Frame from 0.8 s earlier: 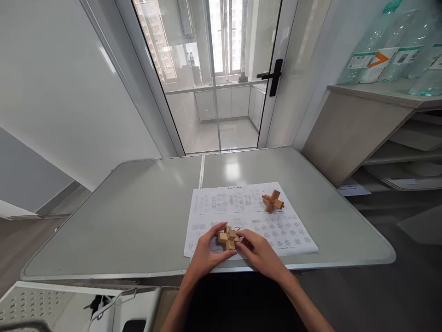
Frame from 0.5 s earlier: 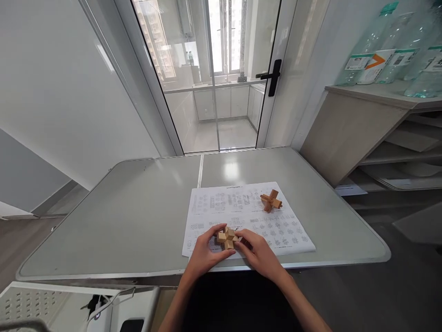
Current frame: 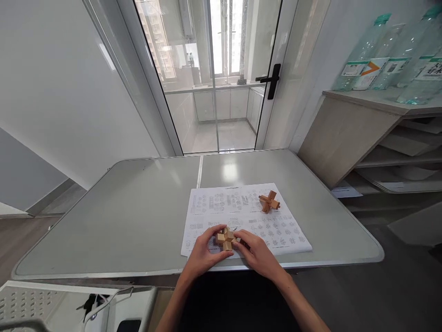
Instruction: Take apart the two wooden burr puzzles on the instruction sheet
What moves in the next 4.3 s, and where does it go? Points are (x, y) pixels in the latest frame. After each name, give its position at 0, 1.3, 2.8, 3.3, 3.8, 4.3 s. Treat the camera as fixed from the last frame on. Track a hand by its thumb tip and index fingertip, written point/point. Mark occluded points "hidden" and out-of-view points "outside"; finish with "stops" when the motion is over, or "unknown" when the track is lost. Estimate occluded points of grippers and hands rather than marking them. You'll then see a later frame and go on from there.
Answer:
right hand: (235, 242)/(229, 241) (236, 239)/(235, 233) (232, 241)/(237, 247) (234, 241)/(237, 247) (236, 242)/(239, 249) (236, 242)/(234, 243)

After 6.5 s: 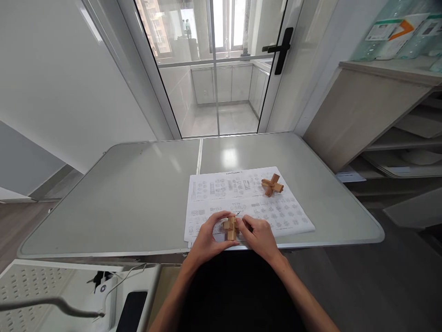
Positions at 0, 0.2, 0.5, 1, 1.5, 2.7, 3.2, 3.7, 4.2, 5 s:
light wooden notched puzzle bar: (231, 229) (231, 228) (231, 226) (231, 226) (230, 228) (229, 226) (217, 216) (218, 220) stops
light wooden notched puzzle bar: (229, 225) (229, 225) (229, 223) (229, 224) (230, 223) (234, 224) (244, 213) (237, 217) (233, 224) (232, 226)
light wooden puzzle key bar: (231, 227) (231, 226) (232, 225) (232, 225) (232, 226) (236, 223) (243, 212) (237, 214) (231, 221) (231, 223)
left hand: (239, 244)/(231, 215) (239, 243)/(231, 214) (238, 239)/(230, 213) (238, 240)/(230, 213) (239, 241)/(233, 211) (238, 238)/(232, 214) (225, 220)/(214, 204) (225, 219)/(213, 201) (237, 239)/(229, 207) (236, 238)/(227, 207)
right hand: (238, 219)/(245, 235) (237, 220)/(242, 232) (237, 221)/(234, 222) (238, 222)/(234, 221) (236, 220)/(238, 225) (240, 218)/(241, 224) (255, 207)/(252, 214) (244, 213)/(243, 213) (240, 218)/(236, 217) (239, 221)/(236, 220)

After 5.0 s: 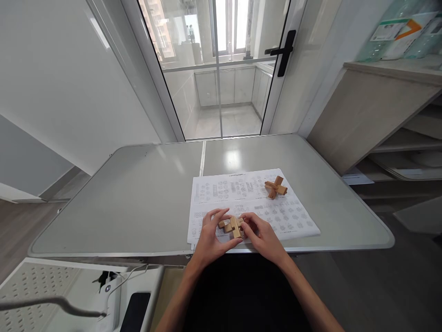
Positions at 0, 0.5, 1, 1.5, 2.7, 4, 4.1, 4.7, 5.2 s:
light wooden notched puzzle bar: (235, 228) (233, 226) (232, 226) (230, 225) (227, 223) (225, 222) (224, 221) (212, 210) (212, 210)
light wooden puzzle key bar: (234, 225) (233, 227) (232, 227) (233, 227) (232, 225) (232, 224) (232, 224) (235, 214) (233, 216)
left hand: (239, 240)/(230, 209) (236, 235)/(229, 209) (234, 234)/(228, 210) (232, 231)/(227, 210) (229, 228)/(224, 208) (226, 223)/(223, 209) (223, 222)/(222, 208) (218, 216)/(207, 203) (216, 216)/(208, 202)
right hand: (242, 223)/(240, 222) (242, 225)/(239, 224) (240, 227)/(238, 225) (241, 227)/(236, 226) (243, 226)/(232, 223) (244, 229)/(230, 227) (244, 229)/(230, 227) (245, 219)/(241, 216) (240, 223)/(238, 220)

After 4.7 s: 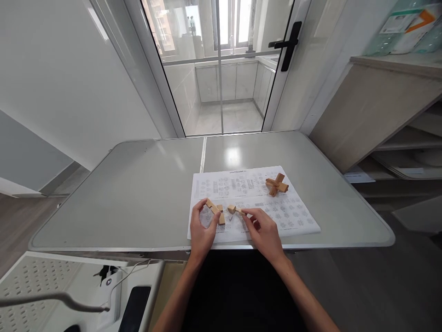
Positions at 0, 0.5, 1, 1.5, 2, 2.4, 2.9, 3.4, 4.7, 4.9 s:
light wooden notched puzzle bar: (221, 216) (221, 216) (221, 216) (223, 215) (210, 196) (198, 184) stops
light wooden notched puzzle bar: (212, 207) (212, 207) (217, 214) (217, 218) (207, 199) (195, 186) (189, 186) stops
light wooden puzzle key bar: (235, 211) (233, 212) (232, 214) (231, 214) (214, 194) (202, 181) stops
brown notched wooden puzzle slat: (277, 184) (277, 184) (277, 184) (277, 184) (277, 184) (277, 184) (277, 184) (276, 185) (240, 212) (240, 214)
brown slotted wooden puzzle slat: (276, 185) (276, 185) (276, 185) (276, 185) (276, 185) (276, 185) (276, 185) (276, 186) (240, 214) (240, 216)
brown notched wooden puzzle slat: (278, 185) (278, 185) (278, 185) (278, 185) (278, 185) (278, 185) (278, 185) (277, 186) (237, 211) (236, 213)
left hand: (218, 212)/(207, 200) (216, 213)/(208, 198) (220, 223)/(216, 201) (235, 226)/(231, 200) (216, 199)/(216, 187) (206, 184)/(200, 175) (198, 185)/(188, 179) (191, 203)/(186, 198) (242, 227)/(234, 196) (243, 226)/(233, 198)
right hand: (245, 216)/(241, 213) (240, 220)/(238, 216) (238, 222)/(237, 219) (239, 223)/(236, 217) (242, 222)/(238, 218) (242, 222)/(238, 220) (246, 215)/(243, 215) (280, 187)/(290, 192) (248, 214)/(249, 224) (249, 212)/(249, 228)

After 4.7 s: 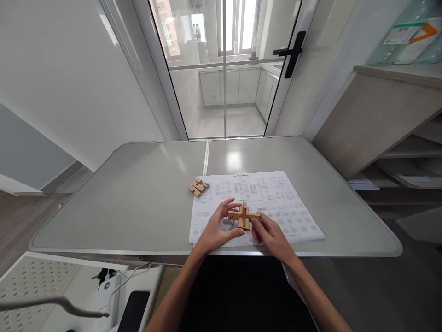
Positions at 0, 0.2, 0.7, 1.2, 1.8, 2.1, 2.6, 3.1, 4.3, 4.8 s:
brown notched wooden puzzle slat: (244, 217) (244, 219) (244, 220) (244, 220) (245, 217) (245, 219) (242, 222) (242, 222) (248, 221) (256, 213)
brown notched wooden puzzle slat: (241, 216) (240, 218) (241, 220) (241, 219) (241, 219) (240, 220) (239, 223) (239, 224) (234, 218) (231, 216)
left hand: (246, 232)/(238, 200) (246, 231)/(237, 202) (248, 235)/(239, 204) (247, 236)/(237, 203) (250, 235)/(242, 207) (245, 226)/(245, 216) (244, 225)/(244, 221) (243, 227)/(245, 222) (233, 217)/(233, 216) (227, 209)/(225, 209)
right hand: (252, 219)/(252, 229) (252, 217)/(253, 233) (253, 217)/(254, 232) (254, 216)/(254, 231) (255, 215)/(255, 231) (253, 216)/(254, 231) (250, 217)/(250, 228) (250, 218)/(250, 225) (242, 236)/(254, 203) (249, 222)/(261, 201)

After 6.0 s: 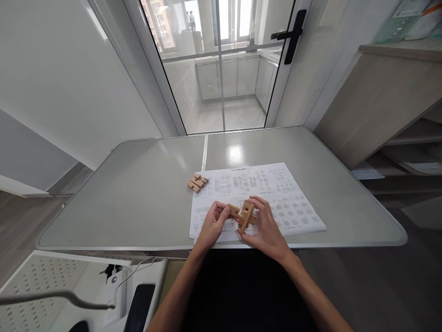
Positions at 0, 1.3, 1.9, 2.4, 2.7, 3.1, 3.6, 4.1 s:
brown notched wooden puzzle slat: (243, 215) (243, 215) (243, 215) (243, 215) (242, 210) (243, 211) (214, 210) (198, 204)
brown slotted wooden puzzle slat: (246, 216) (249, 213) (259, 204) (251, 205) (248, 206) (247, 208) (217, 207) (199, 200)
brown notched wooden puzzle slat: (235, 213) (229, 214) (233, 214) (233, 214) (235, 215) (238, 215) (211, 215) (196, 209)
left hand: (231, 208)/(230, 211) (226, 204)/(225, 198) (230, 207)/(231, 198) (235, 209)/(232, 198) (248, 221)/(236, 195) (255, 221)/(245, 192) (225, 211)/(210, 193) (207, 201)/(191, 192)
right hand: (242, 229)/(247, 201) (243, 224)/(252, 196) (261, 217)/(254, 197) (260, 218)/(247, 207) (258, 217)/(247, 211) (261, 217)/(250, 206) stops

